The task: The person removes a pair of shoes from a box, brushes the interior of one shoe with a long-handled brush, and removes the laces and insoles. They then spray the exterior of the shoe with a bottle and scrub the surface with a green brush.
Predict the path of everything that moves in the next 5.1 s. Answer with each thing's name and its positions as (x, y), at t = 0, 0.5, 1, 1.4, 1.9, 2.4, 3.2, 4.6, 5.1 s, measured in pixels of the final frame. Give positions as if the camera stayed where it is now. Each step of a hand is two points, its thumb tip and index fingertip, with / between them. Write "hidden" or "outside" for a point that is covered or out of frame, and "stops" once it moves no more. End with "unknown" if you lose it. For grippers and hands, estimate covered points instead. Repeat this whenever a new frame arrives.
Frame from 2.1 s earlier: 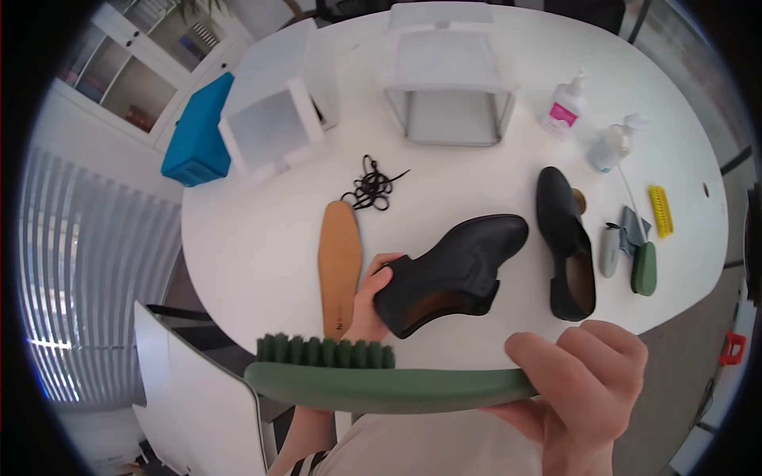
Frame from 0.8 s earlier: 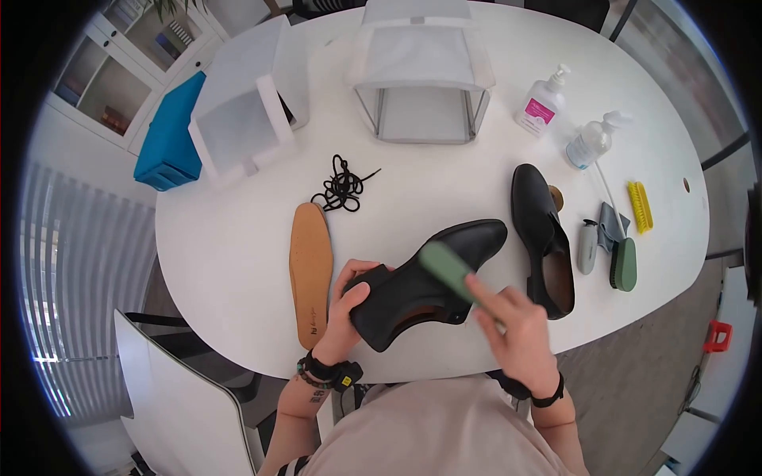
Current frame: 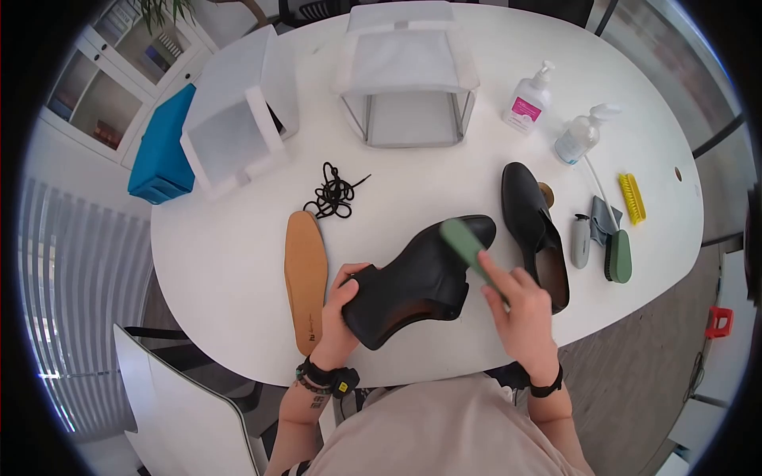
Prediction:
black leather shoe: (417, 280) (410, 266) (410, 266) (409, 266) (411, 265) (411, 263) hidden (411, 262) (410, 262)
green shoe brush: (473, 256) (492, 239) (468, 251) (490, 239) (468, 250) (480, 241) (488, 240) (464, 253) (481, 245)
left hand: (356, 284)/(371, 267) (349, 278)/(354, 254) unknown

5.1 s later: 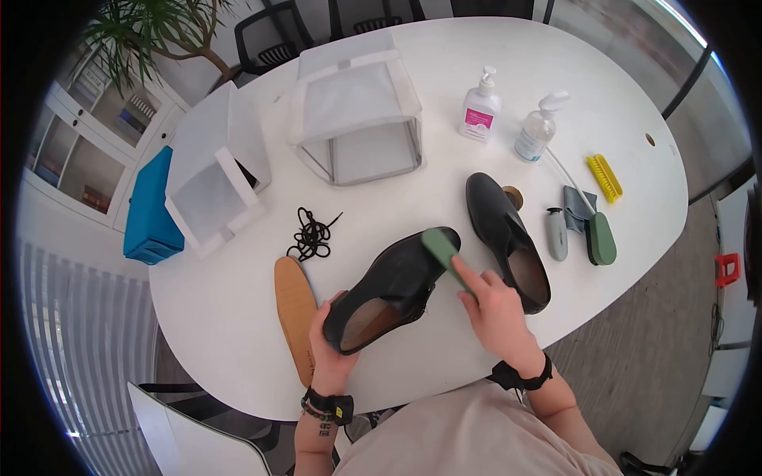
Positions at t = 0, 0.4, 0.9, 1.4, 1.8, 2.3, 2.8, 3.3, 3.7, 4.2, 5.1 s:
green shoe brush: (450, 261) (455, 253) (455, 253) (451, 254) (458, 244) (446, 254) (441, 266) (447, 260) (456, 252) (456, 250) (438, 258)

